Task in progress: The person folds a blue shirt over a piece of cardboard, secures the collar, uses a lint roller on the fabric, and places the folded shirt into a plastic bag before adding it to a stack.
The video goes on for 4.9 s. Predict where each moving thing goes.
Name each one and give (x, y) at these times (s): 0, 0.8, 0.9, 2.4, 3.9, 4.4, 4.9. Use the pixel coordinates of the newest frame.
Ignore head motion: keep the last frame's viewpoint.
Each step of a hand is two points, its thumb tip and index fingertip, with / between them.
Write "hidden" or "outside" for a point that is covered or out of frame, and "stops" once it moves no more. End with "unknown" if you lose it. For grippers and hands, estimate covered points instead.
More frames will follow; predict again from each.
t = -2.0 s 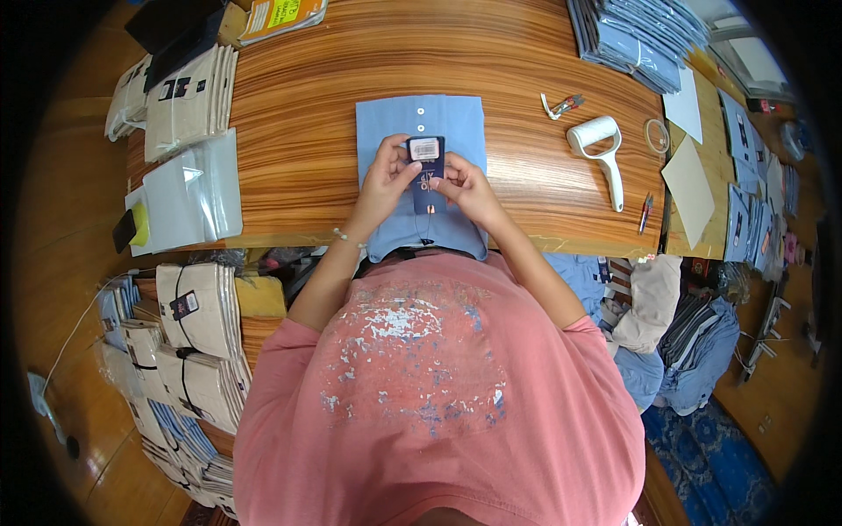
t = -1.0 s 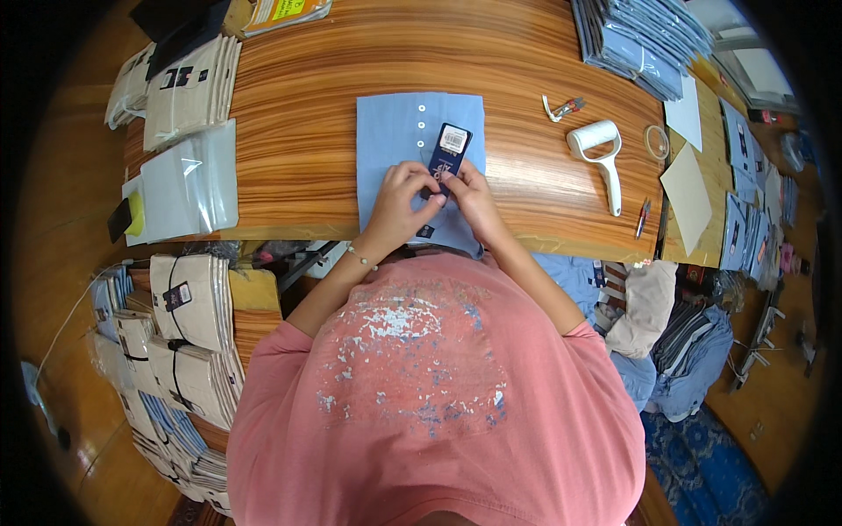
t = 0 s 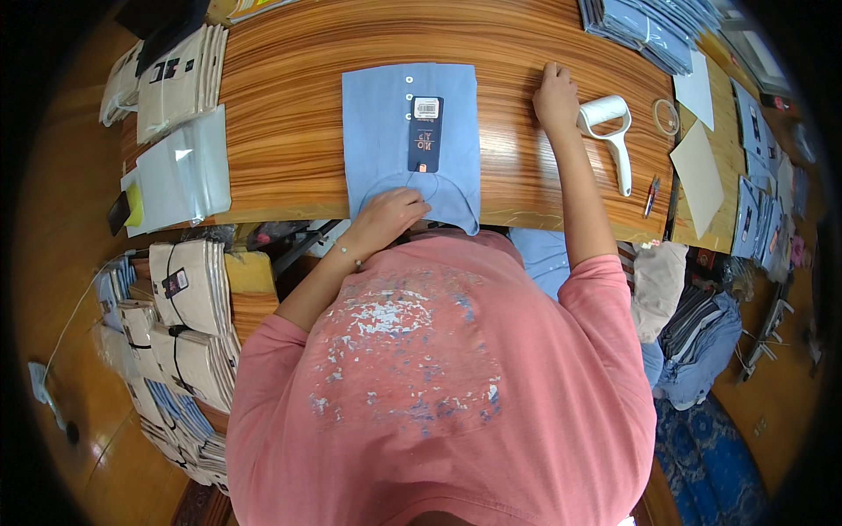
white lint roller: (610, 133) (610, 133) (610, 133) (610, 133) (462, 219) (588, 165) (625, 112)
left hand: (421, 217)/(424, 210) (420, 201)/(418, 200) (420, 201)/(417, 200) (421, 193)/(416, 197) (424, 213)/(429, 150) (397, 181)/(391, 141) (363, 208)/(360, 207)
right hand: (543, 86)/(548, 75) (448, 212)/(457, 203) (446, 212)/(456, 203) (434, 207)/(447, 204) (471, 242)/(474, 229) (590, 185)/(580, 182) (490, 199)/(493, 193)

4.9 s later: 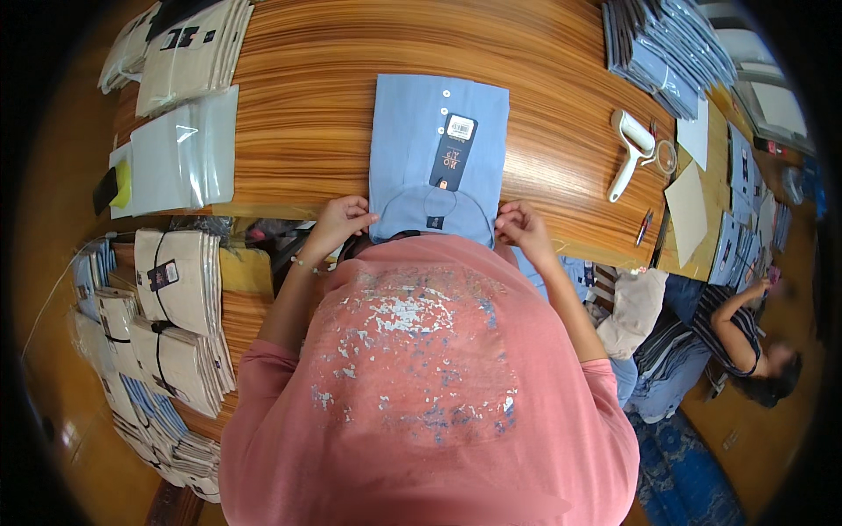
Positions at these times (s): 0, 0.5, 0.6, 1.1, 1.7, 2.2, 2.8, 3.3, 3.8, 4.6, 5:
folded light blue shirt: (437, 158) (437, 156) (437, 156) (437, 156) (444, 162) (437, 160) (437, 158) (459, 164) stops
slim purple and red thread snips: (643, 227) (643, 227) (643, 227) (643, 227) hidden hidden hidden (636, 191) (633, 207) stops
left hand: (377, 214)/(372, 213) (375, 215)/(363, 198) (383, 196)/(372, 174) (436, 186)/(439, 167) (431, 84)/(429, 75) (441, 87)/(439, 75) (430, 70)/(429, 72) (332, 204)/(329, 194) (335, 107)/(334, 99) (348, 115)/(348, 105) (350, 117)/(350, 107)
right hand: (502, 219)/(505, 213) (498, 206)/(510, 201) (502, 175)/(513, 163) (464, 141)/(475, 121) (636, 206)/(646, 209) (641, 221)/(650, 218) (461, 93)/(474, 84) (623, 186)/(635, 179) (602, 238)/(620, 237) (480, 294)/(489, 294) (464, 260)/(473, 253)

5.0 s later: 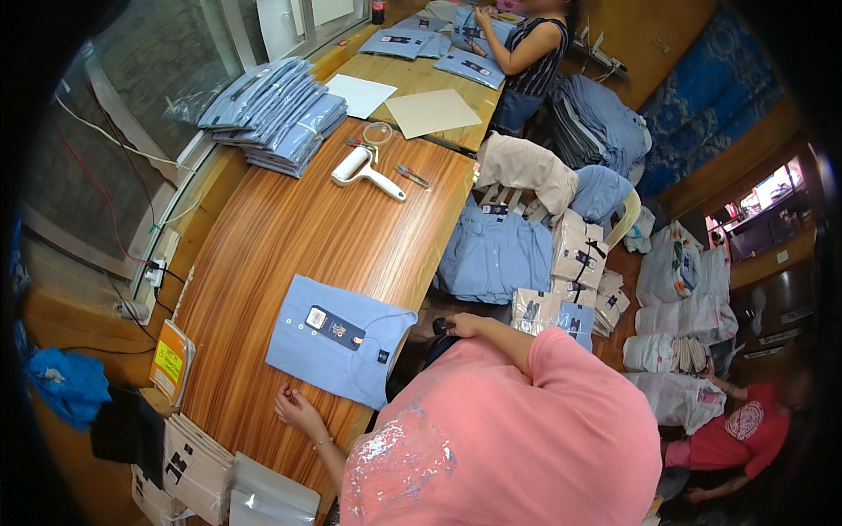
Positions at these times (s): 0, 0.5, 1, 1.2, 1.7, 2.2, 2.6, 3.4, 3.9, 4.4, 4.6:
left hand: (293, 391)/(286, 388) (273, 396)/(263, 397) (277, 354)/(263, 355) (297, 326)/(280, 325) (374, 263)/(359, 254) (402, 251)/(387, 240) (370, 256)/(353, 247) (276, 392)/(259, 399) (337, 414)/(336, 411) (294, 472)/(289, 477) (271, 517)/(266, 522)
right hand: (447, 334)/(445, 324) (488, 307)/(489, 302) (507, 315)/(509, 312) (517, 316)/(518, 314) (518, 356)/(520, 355) (523, 377)/(526, 375) (515, 364)/(517, 361) (512, 318)/(512, 317) (428, 280)/(428, 285) (379, 284)/(366, 276) (346, 307)/(333, 303)

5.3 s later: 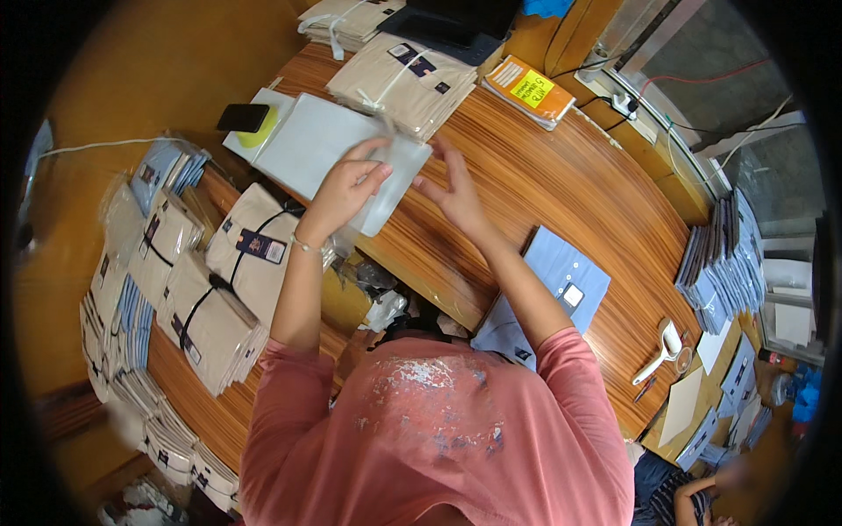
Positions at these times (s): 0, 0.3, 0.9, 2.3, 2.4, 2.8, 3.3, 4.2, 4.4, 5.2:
clear plastic bag: (366, 184) (466, 208) (599, 208) (590, 222) (587, 217) (584, 205) (589, 213) (579, 222) (574, 238) (540, 284)
left hand: (389, 169)/(382, 184) (421, 136)/(463, 156) (543, 213)/(553, 229) (543, 226)/(545, 221) (538, 226)/(537, 223) (534, 228)/(532, 223) (529, 237)/(533, 226) (522, 253)/(505, 247) (514, 268)/(501, 263) (470, 324)/(466, 323)
right hand: (415, 186)/(435, 141) (479, 226)/(473, 209) (617, 258)/(614, 251) (609, 280)/(609, 275) (604, 276)/(605, 273) (595, 268)/(595, 270) (592, 280)/(592, 280) (595, 296)/(589, 287) (584, 318)/(578, 303) (546, 366)/(544, 364)

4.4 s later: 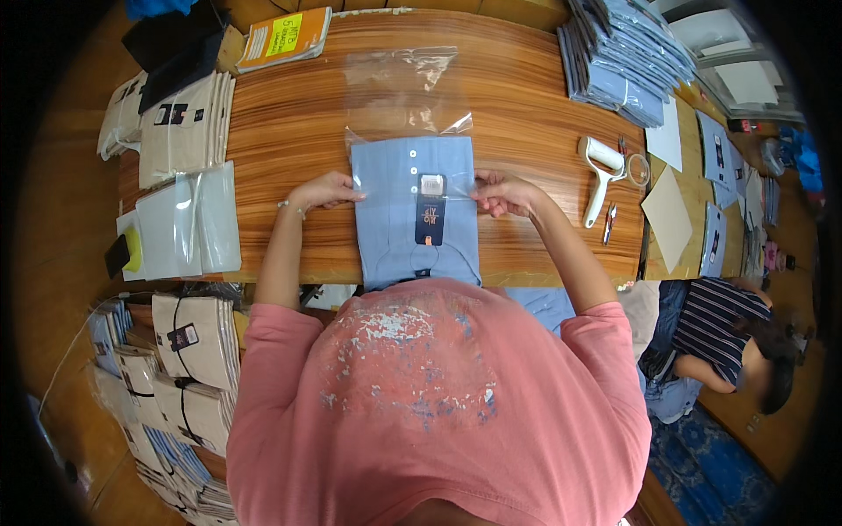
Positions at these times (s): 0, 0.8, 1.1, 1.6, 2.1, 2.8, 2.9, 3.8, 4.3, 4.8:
folded light blue shirt: (416, 213) (416, 213) (410, 212) (413, 207) (398, 146) (395, 142) (395, 141) (402, 155) (383, 129) (406, 137)
navy hang tag: (430, 209) (430, 209) (424, 208) (426, 199) (408, 133) (408, 135) (408, 135) (410, 145) hidden hidden
clear plastic bag: (410, 125) (411, 189) (409, 205) (413, 207) (398, 154) (397, 153) (397, 153) (402, 161) (383, 133) (406, 162)
left hand: (367, 197)/(355, 201) (367, 274)/(365, 274) (363, 272)/(360, 277) (371, 277)/(371, 282) (404, 219)/(407, 170) (413, 228)/(406, 197) (414, 228)/(406, 196) (392, 281)/(393, 233) (380, 165)/(373, 155) (396, 207)/(400, 201)
right hand: (472, 195)/(462, 182) (471, 263)/(471, 261) (472, 262)/(475, 264) (469, 265)/(473, 269) (451, 204)/(451, 195) (428, 209)/(425, 202) (439, 198)/(437, 190) (440, 211)/(439, 192) (444, 193)/(455, 160) (430, 218)/(426, 206)

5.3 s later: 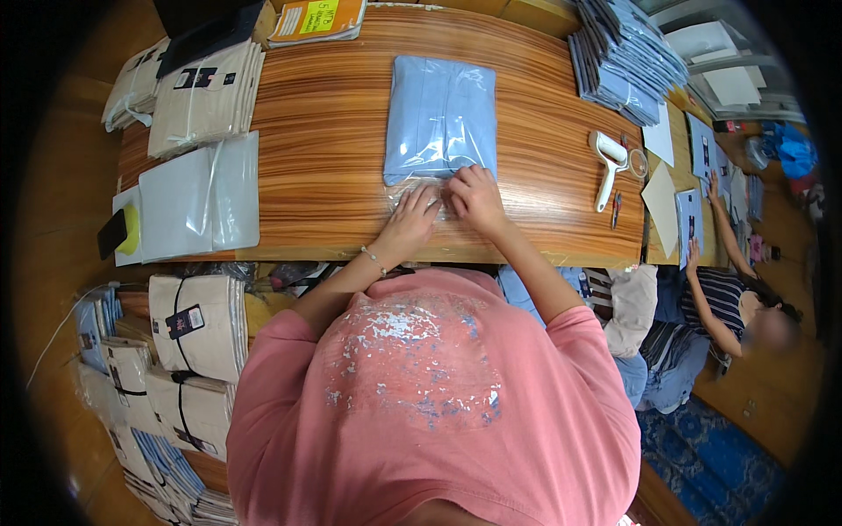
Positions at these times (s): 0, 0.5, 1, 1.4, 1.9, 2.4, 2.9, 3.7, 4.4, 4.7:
left hand: (434, 223)/(439, 205) (440, 227)/(447, 210) (446, 195)/(445, 164) (440, 205)/(444, 183) (422, 214)/(424, 188) (451, 209)/(440, 179) (418, 228)/(405, 219) (385, 209)/(393, 204) (375, 189)/(384, 182) (382, 196)/(387, 187)
right hand: (455, 193)/(451, 183) (459, 190)/(455, 183) (469, 183)/(466, 172) (461, 191)/(464, 165) (443, 179)/(431, 157) (445, 169)/(431, 149) (437, 200)/(430, 179) (438, 257)/(439, 252) (495, 201)/(489, 195) (491, 205)/(487, 197)

